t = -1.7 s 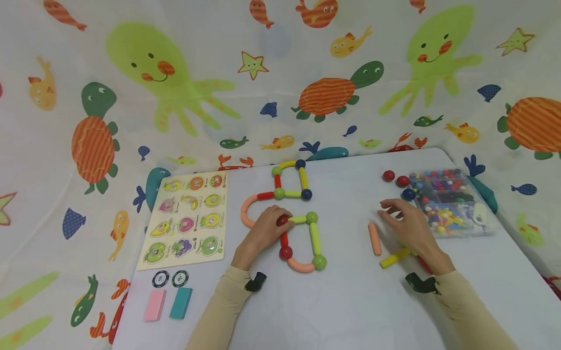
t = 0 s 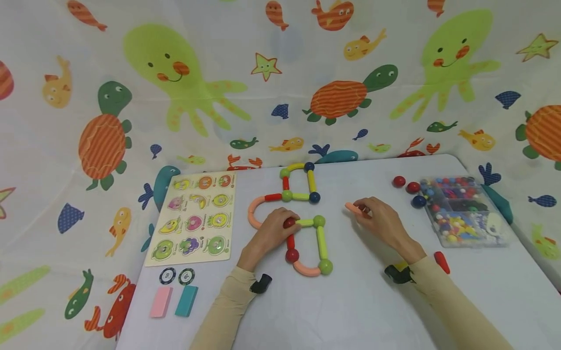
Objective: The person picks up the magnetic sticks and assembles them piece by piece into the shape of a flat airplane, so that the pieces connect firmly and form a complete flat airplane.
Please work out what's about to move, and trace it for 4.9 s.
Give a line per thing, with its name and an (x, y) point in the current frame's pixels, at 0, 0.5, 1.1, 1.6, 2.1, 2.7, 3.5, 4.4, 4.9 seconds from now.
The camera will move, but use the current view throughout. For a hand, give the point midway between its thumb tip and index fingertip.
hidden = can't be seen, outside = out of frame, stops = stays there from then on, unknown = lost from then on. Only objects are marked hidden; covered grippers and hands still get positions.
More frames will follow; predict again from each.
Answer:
long peach magnetic stick: (355, 209) (337, 204) (330, 201) (331, 200) stops
long yellow magnetic stick: (401, 266) (401, 266) (401, 266) (401, 266) (401, 266) (401, 266) (390, 255) (341, 216) (334, 217)
right hand: (351, 211) (333, 205) (324, 203) (332, 200) (395, 216) (409, 259) (387, 259) (340, 219) (332, 218)

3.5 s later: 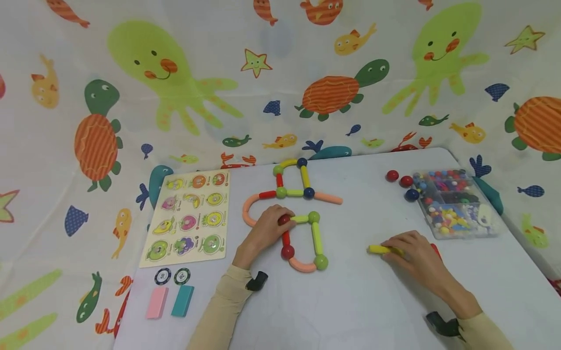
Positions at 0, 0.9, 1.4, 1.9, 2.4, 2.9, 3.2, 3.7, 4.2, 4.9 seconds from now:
long yellow magnetic stick: (382, 250) (335, 212) (328, 213) (332, 211) stops
blue magnetic ball: (411, 195) (411, 195) (411, 195) (411, 195) (411, 195) (411, 195) (411, 195) (412, 196) (407, 198) (395, 200)
left hand: (290, 221) (291, 223) (289, 223) (290, 223) (291, 222) (292, 222) (291, 221) (292, 220) (306, 213) (319, 214)
right hand: (381, 253) (334, 215) (326, 214) (334, 211) (396, 215) (425, 214) (418, 201) (412, 195) (404, 198) (390, 201)

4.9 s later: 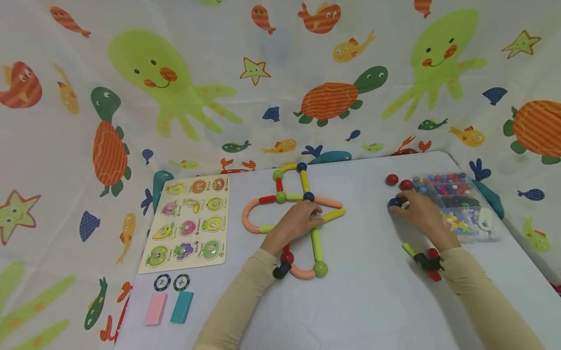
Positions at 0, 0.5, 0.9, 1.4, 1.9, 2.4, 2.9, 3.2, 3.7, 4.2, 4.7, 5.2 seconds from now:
blue magnetic ball: (394, 204) (367, 205) (356, 209) (351, 211) (351, 210) (350, 209) stops
left hand: (319, 218) (320, 221) (321, 223) (322, 224) (323, 225) (323, 204) stops
right hand: (390, 204) (362, 207) (351, 210) (347, 213) (346, 212) (346, 211) (346, 211) (346, 211) (345, 209) stops

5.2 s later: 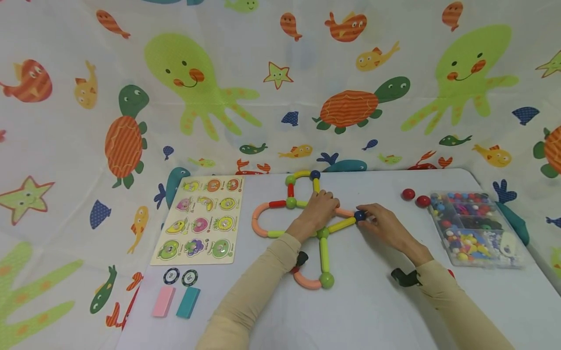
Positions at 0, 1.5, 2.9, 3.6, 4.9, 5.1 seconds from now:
short lime green magnetic stick: hidden (426, 266) (399, 217) (384, 209) (373, 211) (373, 211)
short red magnetic stick: hidden (446, 291) (404, 238) stops
left hand: (334, 210) (306, 234) stops
right hand: (355, 217) (419, 271) (393, 221) (378, 212) stops

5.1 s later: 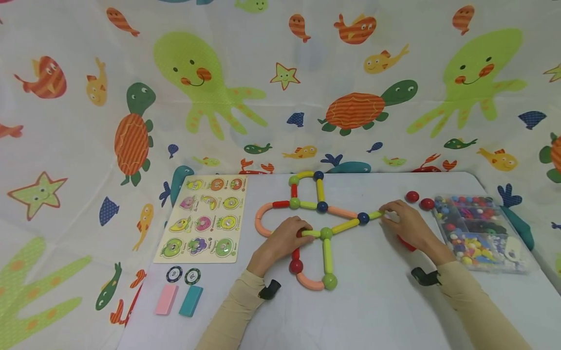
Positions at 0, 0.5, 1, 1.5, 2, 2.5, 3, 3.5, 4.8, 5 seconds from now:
short red magnetic stick: (407, 243) (407, 243) (407, 243) (406, 241) (405, 238) (390, 230) (377, 225) stops
right hand: (378, 217) (394, 222) (408, 232) (404, 241) (401, 242) (385, 232) (375, 228) (373, 228) (406, 202) (410, 195)

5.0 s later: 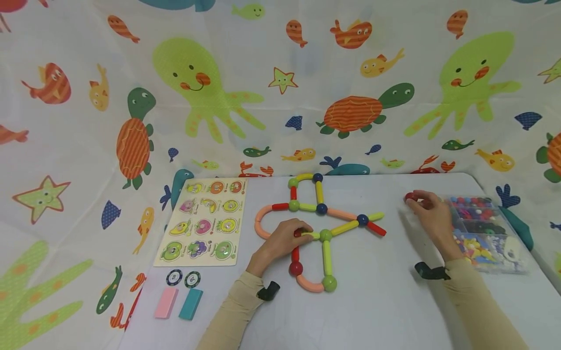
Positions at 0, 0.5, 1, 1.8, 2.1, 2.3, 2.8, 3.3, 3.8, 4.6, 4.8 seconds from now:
red magnetic ball: (410, 198) (411, 197) (406, 200) (394, 207) (390, 211) stops
right hand: (409, 196) (408, 193) (402, 198) (389, 207) (384, 211) (383, 211) (385, 212) (411, 200) (419, 201) (419, 210) (417, 214)

